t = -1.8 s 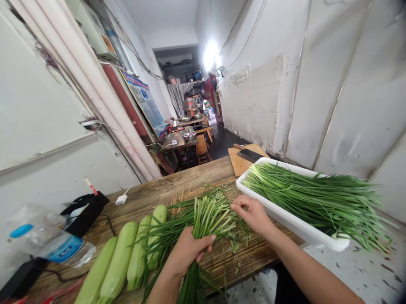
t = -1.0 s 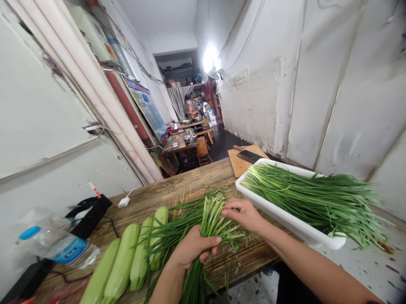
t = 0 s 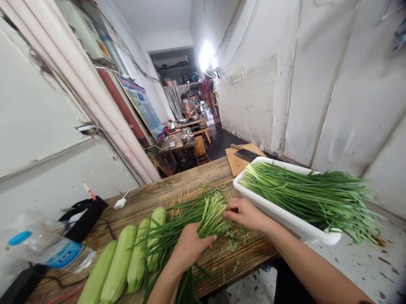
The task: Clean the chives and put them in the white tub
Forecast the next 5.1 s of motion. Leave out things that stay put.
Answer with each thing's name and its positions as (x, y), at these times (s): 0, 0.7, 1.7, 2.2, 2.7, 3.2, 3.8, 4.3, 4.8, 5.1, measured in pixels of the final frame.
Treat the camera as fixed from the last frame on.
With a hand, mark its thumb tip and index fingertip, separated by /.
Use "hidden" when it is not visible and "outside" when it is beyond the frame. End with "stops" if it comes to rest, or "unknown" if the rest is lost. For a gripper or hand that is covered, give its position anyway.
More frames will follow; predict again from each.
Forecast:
bunch of green chives: (199, 241) (196, 238) (193, 241) (193, 231) (194, 229) (163, 242) (189, 233) (189, 233) (192, 233) (196, 232)
left hand: (215, 235)/(210, 240) (214, 233)/(208, 240) (204, 231)/(208, 242) (202, 219)/(209, 236) (202, 217)/(212, 229) (172, 226)/(176, 243) (204, 223)/(201, 233) (205, 222)/(200, 227) (210, 221)/(202, 226) (213, 222)/(205, 228)
right hand: (224, 211)/(229, 217) (237, 191)/(240, 203) (217, 225)/(212, 219) (207, 218)/(208, 212) (217, 200)/(219, 204) (245, 169)/(243, 170) (210, 218)/(211, 211) (215, 211)/(215, 206) (232, 195)/(237, 205) (226, 201)/(227, 205)

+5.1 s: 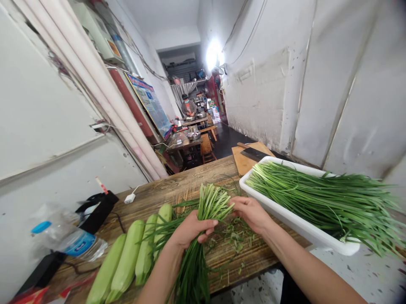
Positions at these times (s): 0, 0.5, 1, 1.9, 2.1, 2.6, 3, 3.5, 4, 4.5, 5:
right hand: (232, 202)/(232, 206) (219, 207)/(220, 205) (227, 194)/(227, 199) (225, 193)/(228, 201) (223, 195)/(230, 205) (223, 210)/(223, 215) (224, 201)/(229, 210) (224, 200)/(229, 210) (228, 205)/(232, 207) (231, 207)/(233, 209) (232, 197)/(241, 206)

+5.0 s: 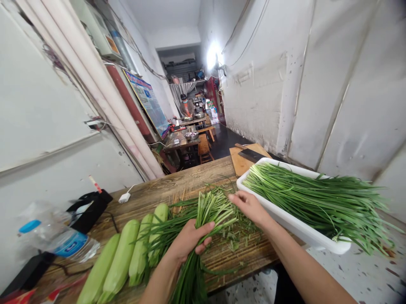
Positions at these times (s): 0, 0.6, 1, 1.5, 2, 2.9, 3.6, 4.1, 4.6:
right hand: (229, 197)/(238, 206) (226, 200)/(229, 208) (225, 195)/(231, 200) (221, 209)/(225, 211) (223, 209)/(225, 212) (231, 191)/(233, 203) (235, 198)/(244, 204) (225, 207)/(229, 211) (227, 197)/(229, 203)

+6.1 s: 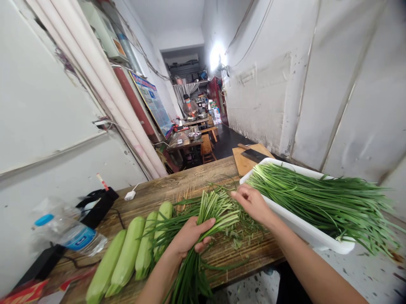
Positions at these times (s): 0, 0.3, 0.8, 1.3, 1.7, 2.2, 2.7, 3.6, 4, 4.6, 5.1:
left hand: (217, 219)/(212, 231) (218, 219)/(211, 231) (222, 223)/(216, 231) (223, 224)/(216, 230) (222, 224)/(215, 232) (224, 226)/(216, 234) (222, 224)/(218, 231) (222, 218)/(218, 233) (222, 219)/(215, 234) (221, 222)/(211, 235) (225, 220)/(218, 231)
right hand: (232, 194)/(237, 204) (237, 186)/(240, 199) (222, 217)/(227, 219) (225, 212)/(227, 210) (230, 206)/(231, 207) (230, 214)/(229, 213) (231, 198)/(239, 209) (233, 205)/(245, 210) (231, 202)/(236, 207) (238, 199)/(241, 209) (230, 205)/(230, 208)

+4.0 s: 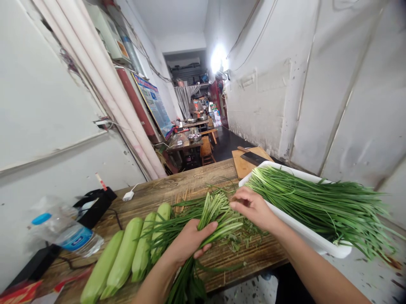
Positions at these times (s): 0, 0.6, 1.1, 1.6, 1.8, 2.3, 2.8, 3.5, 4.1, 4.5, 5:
left hand: (221, 221)/(214, 236) (220, 223)/(210, 236) (224, 222)/(217, 233) (224, 223)/(215, 234) (225, 220)/(216, 232) (225, 222)/(220, 232) (230, 220)/(223, 231) (222, 222)/(220, 230) (225, 226)/(218, 237) (225, 221)/(220, 231) (227, 223)/(219, 235)
right hand: (230, 204)/(235, 208) (238, 200)/(241, 211) (230, 206)/(230, 210) (228, 210)/(232, 211) (239, 190)/(241, 205) (229, 214)/(227, 215) (231, 208)/(232, 213) (243, 190)/(251, 206) (228, 206)/(228, 210) (224, 216)/(226, 217) (226, 215)/(229, 219)

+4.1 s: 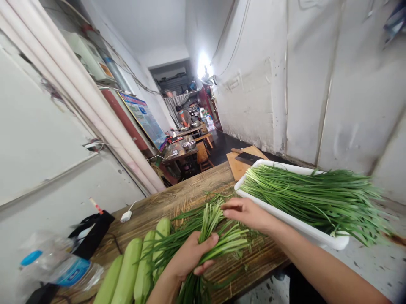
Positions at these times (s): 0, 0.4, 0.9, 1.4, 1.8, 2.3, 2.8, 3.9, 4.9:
left hand: (221, 235)/(216, 248) (220, 230)/(218, 241) (222, 232)/(217, 246) (219, 235)/(217, 248) (221, 236)/(220, 250) (221, 235)/(224, 244) (223, 236)/(222, 249) (223, 235)/(229, 239) (224, 235)/(220, 248)
right hand: (221, 214)/(223, 218) (219, 225)/(222, 225) (221, 224)/(225, 227) (221, 221)/(227, 221) (221, 217)/(237, 221) (223, 221)/(238, 226) (229, 205)/(234, 213) (224, 226)/(227, 225) (225, 225)/(230, 227)

